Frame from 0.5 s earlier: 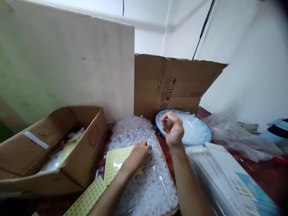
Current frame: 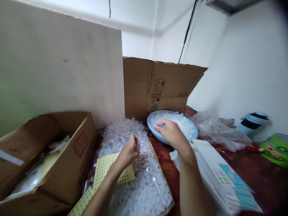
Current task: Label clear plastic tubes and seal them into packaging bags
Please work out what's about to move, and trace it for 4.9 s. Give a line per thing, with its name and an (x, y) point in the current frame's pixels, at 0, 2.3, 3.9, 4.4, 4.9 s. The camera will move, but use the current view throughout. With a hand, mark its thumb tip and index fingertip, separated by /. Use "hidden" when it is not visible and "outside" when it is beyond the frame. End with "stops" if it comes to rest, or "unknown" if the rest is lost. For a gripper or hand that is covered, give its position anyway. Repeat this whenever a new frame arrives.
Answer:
white and teal packaging bag: hidden (243, 202) (248, 166) (106, 136) (108, 171)
small white plastic cap: (136, 144) (121, 123) (103, 123) (81, 129) (96, 135)
clear plastic tube: (161, 125) hidden (282, 160) (136, 120) (135, 123)
white adhesive backing strip: hidden hidden (233, 126) (99, 99) (136, 120)
left hand: (139, 146)/(139, 143) (125, 130)/(122, 123) (111, 129)/(113, 123) (99, 125)/(105, 128) (119, 138)/(115, 145)
right hand: (156, 123)/(160, 129) (221, 175)/(221, 174) (239, 152)/(239, 147) (128, 118)/(122, 115) (140, 114)/(142, 108)

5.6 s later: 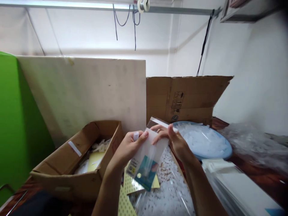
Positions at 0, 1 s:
white adhesive backing strip: (162, 124) (176, 125)
right hand: (167, 126)/(153, 146) (190, 119)/(193, 116)

